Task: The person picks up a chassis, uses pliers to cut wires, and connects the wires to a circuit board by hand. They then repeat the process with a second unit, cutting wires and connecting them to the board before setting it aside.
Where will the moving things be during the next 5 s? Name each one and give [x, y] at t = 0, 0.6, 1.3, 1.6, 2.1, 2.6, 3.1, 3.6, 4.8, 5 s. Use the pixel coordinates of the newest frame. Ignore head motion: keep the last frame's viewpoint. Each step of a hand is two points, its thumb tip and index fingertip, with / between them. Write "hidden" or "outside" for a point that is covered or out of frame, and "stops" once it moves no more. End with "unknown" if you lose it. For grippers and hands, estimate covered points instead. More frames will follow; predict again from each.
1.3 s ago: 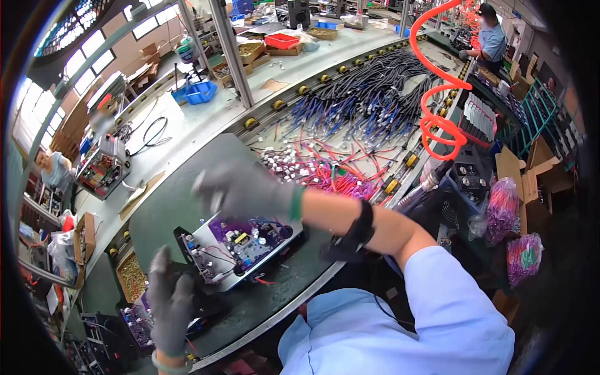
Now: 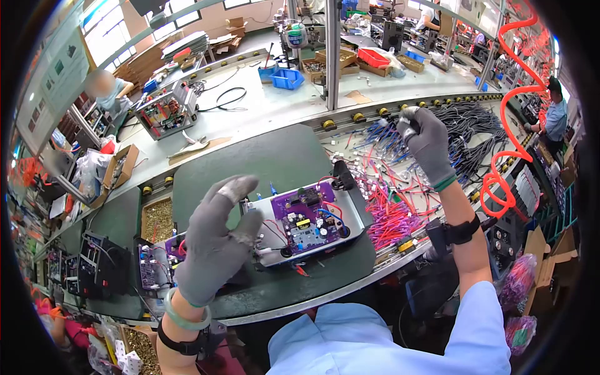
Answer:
red wire with black tip: hidden hidden hidden hidden hidden hidden [149, 307] [147, 304] [281, 186] [263, 184]
left hand: [252, 214]/[249, 181] [306, 176]/[311, 145] [288, 205]/[296, 191] unknown
right hand: [401, 123]/[401, 116] [335, 178]/[333, 168] [290, 233]/[290, 228] unknown

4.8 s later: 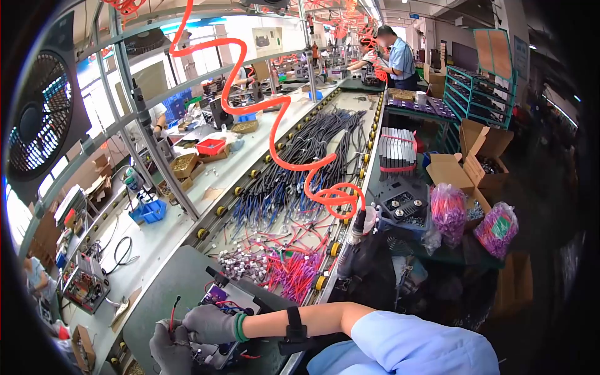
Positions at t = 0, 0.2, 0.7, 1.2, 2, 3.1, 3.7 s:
red wire with black tip: [172, 316] [163, 320] [153, 325] [165, 324] [146, 334] [191, 303] [192, 296]
red wire with purple connector: hidden hidden hidden hidden hidden [248, 234] [224, 272]
left hand: [182, 327]/[181, 327] [175, 330]/[177, 331] [157, 331]/[162, 335] [168, 332]/[176, 342] [154, 346]/[160, 342] [206, 308]/[206, 307] [208, 304]/[206, 308]
right hand: [194, 335]/[197, 333] [188, 333]/[186, 330] [185, 326]/[184, 325] [188, 327]/[185, 327] [201, 277]/[185, 269] [244, 249]/[242, 248] [218, 289]/[214, 284]

